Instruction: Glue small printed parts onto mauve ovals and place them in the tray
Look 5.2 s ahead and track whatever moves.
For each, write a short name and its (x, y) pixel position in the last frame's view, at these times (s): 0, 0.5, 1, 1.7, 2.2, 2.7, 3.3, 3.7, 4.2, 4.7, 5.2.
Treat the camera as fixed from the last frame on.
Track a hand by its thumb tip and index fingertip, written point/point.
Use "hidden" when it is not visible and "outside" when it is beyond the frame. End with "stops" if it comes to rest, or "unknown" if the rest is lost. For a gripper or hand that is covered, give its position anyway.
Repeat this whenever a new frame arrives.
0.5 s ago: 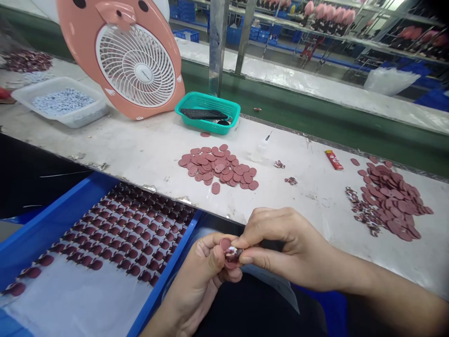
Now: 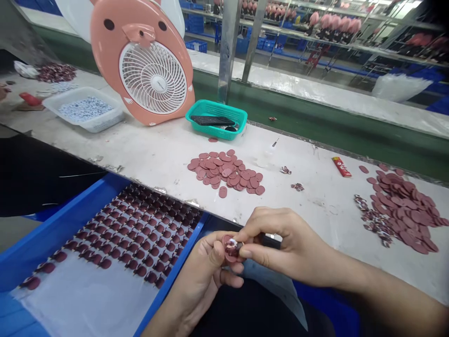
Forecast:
mauve oval with printed part: (231, 248) (210, 214) (121, 253) (112, 274) hidden hidden hidden hidden hidden hidden hidden
translucent glue bottle: (268, 158) (268, 158) (268, 158) (268, 158) (268, 158) (268, 158) (271, 159) (259, 199) (255, 220) (299, 220) (300, 255)
plain mauve oval: hidden hidden hidden hidden hidden hidden hidden (233, 224) (231, 238) (217, 234) (222, 240)
small bunch of printed parts: (273, 119) (273, 119) (273, 119) (273, 119) (273, 119) (320, 128) (304, 147) (287, 168) stops
left hand: (221, 240)/(239, 241) (215, 223)/(210, 222) (122, 249)/(122, 250) (113, 270)/(109, 270) unknown
right hand: (240, 248)/(234, 247) (217, 224)/(210, 220) (216, 235)/(207, 232) (235, 224)/(229, 221) (297, 144)/(301, 144) (318, 127)/(317, 131) (265, 157)/(265, 151) (245, 203)/(251, 206) (238, 225)/(243, 218) (301, 223)/(282, 209) (303, 275)/(286, 236)

